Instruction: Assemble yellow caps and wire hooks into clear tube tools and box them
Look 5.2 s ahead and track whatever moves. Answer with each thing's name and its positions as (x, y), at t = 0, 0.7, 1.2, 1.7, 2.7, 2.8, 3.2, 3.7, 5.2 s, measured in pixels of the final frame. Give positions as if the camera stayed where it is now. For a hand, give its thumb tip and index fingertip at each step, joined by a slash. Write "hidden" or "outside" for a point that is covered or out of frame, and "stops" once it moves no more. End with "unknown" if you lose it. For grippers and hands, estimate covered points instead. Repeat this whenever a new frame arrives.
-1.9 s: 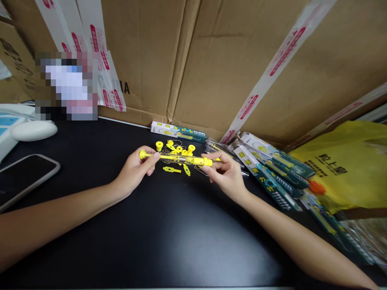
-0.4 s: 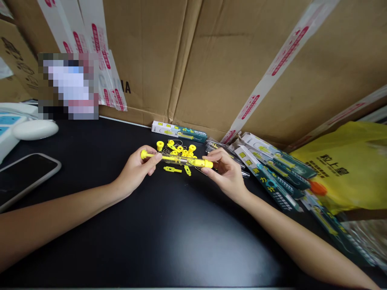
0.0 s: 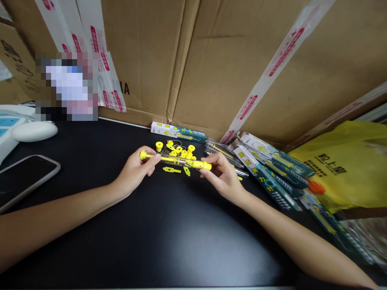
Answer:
clear tube tool with yellow ends: (177, 160) (179, 158) (170, 212) (152, 167) (155, 175) (155, 174) (154, 176) (150, 181) (160, 196)
bent wire hook: hidden hidden hidden hidden hidden hidden (206, 158) (203, 170) (188, 173)
yellow plastic cap: hidden (208, 164) (208, 164) (206, 165) (204, 166) (205, 170) (194, 168) stops
left hand: (161, 155)/(156, 158) (164, 157)/(158, 160) (183, 199)/(183, 194) (159, 150)/(158, 150) (167, 160)/(166, 159) (167, 161)/(166, 159) (168, 163)/(168, 161) (165, 166)/(168, 161) (182, 168)/(173, 174)
right hand: (201, 170)/(205, 166) (207, 163)/(208, 157) (195, 183)/(183, 172) (202, 169)/(201, 169) (213, 169)/(203, 166) (213, 166)/(202, 161) (211, 154)/(209, 154) (199, 169)/(197, 163) (185, 170)/(183, 171)

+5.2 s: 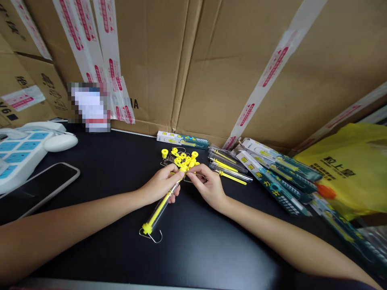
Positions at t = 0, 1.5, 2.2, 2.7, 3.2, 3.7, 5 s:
bent wire hook: (192, 177) (192, 178) (193, 179) (193, 181) (195, 186) (202, 179) (190, 173)
left hand: (187, 172)/(179, 178) (190, 181)/(184, 187) (192, 182)/(186, 187) (186, 171)/(181, 177) (185, 173)/(181, 178) (186, 173)/(181, 178) (185, 166)/(180, 175)
right hand: (189, 174)/(188, 176) (192, 170)/(192, 174) (192, 171)/(192, 176) (193, 175)/(193, 178) (192, 178)/(195, 179) (195, 169)/(205, 172) (187, 178)/(194, 183)

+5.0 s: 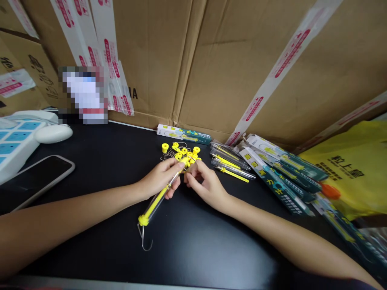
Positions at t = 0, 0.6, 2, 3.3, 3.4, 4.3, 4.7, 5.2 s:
bent wire hook: (191, 170) (196, 167) (203, 181) (203, 168) (202, 167) (198, 167) (195, 162) (199, 161)
left hand: (186, 163)/(180, 172) (188, 165)/(180, 173) (187, 170)/(182, 173) (190, 167)/(183, 170) (191, 169)/(183, 172) (192, 166)/(184, 173) (187, 163)/(182, 171) (189, 163)/(185, 175)
right hand: (188, 175)/(196, 180) (190, 169)/(191, 174) (191, 173)/(185, 166) (203, 159)/(205, 158) (203, 160)/(204, 158) (196, 171)/(197, 164) (188, 170)/(192, 173) (190, 171)/(194, 175)

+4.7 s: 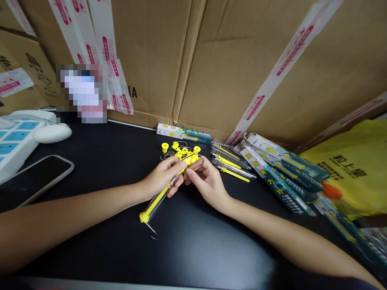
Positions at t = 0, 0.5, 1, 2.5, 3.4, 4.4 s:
clear tube tool with yellow ends: (170, 185) (170, 187) (168, 189) (174, 176) (206, 160) (190, 136)
bent wire hook: (196, 162) (200, 161) (201, 163) (193, 166) (214, 151) (198, 116)
left hand: (187, 162)/(182, 171) (189, 163)/(185, 175) (189, 165)/(188, 177) (188, 156)/(183, 162) (200, 182)/(202, 184) (195, 166)/(196, 159)
right hand: (188, 170)/(192, 173) (190, 171)/(194, 175) (190, 174)/(195, 179) (203, 171)/(200, 165) (219, 136)/(213, 136) (179, 186)/(177, 179)

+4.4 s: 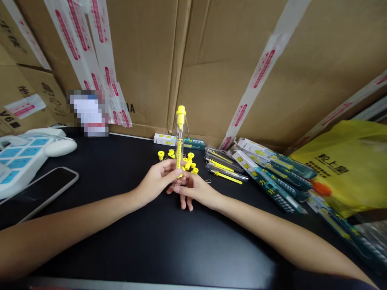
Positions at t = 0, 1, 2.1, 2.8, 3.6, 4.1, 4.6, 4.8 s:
clear tube tool with yellow ends: (180, 144) (161, 150) (191, 166) (209, 158) (218, 153) (201, 166) (192, 177) (183, 176)
bent wire hook: (185, 127) (160, 134) (199, 158) hidden hidden hidden (203, 174) hidden
left hand: (185, 170)/(187, 164) (174, 171)/(171, 168) (183, 193)/(179, 192) (181, 193)/(188, 178) (179, 211)/(194, 216) (180, 203)/(187, 188) (182, 191)/(180, 168) (182, 188)/(187, 168)
right hand: (173, 189)/(171, 183) (175, 188)/(179, 189) (202, 150)/(189, 149) (230, 128)/(217, 137) (237, 123)/(222, 135) (219, 138)/(206, 147) (208, 162)/(195, 161) (188, 179)/(177, 167)

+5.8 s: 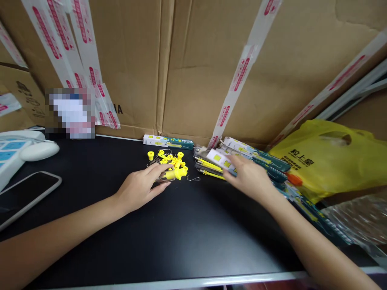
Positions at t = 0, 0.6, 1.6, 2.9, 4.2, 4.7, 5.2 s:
clear tube tool with yellow ends: (162, 177) (153, 179) (155, 184) (154, 191) (174, 176) (170, 184) hidden
long white and teal box: (243, 175) (199, 189) (200, 191) (207, 188) (206, 186) (205, 190) (202, 194)
left hand: (168, 182)/(171, 167) (159, 183)/(160, 180) (168, 193)/(168, 183) (156, 191)/(167, 174) (162, 168)/(161, 175) (167, 185)/(162, 188) (169, 196)/(167, 200)
right hand: (224, 169)/(224, 157) (180, 194)/(179, 185) (166, 197)/(170, 186) (173, 193)/(171, 182) (177, 186)/(173, 173) (174, 194)/(172, 178) (170, 199)/(167, 182)

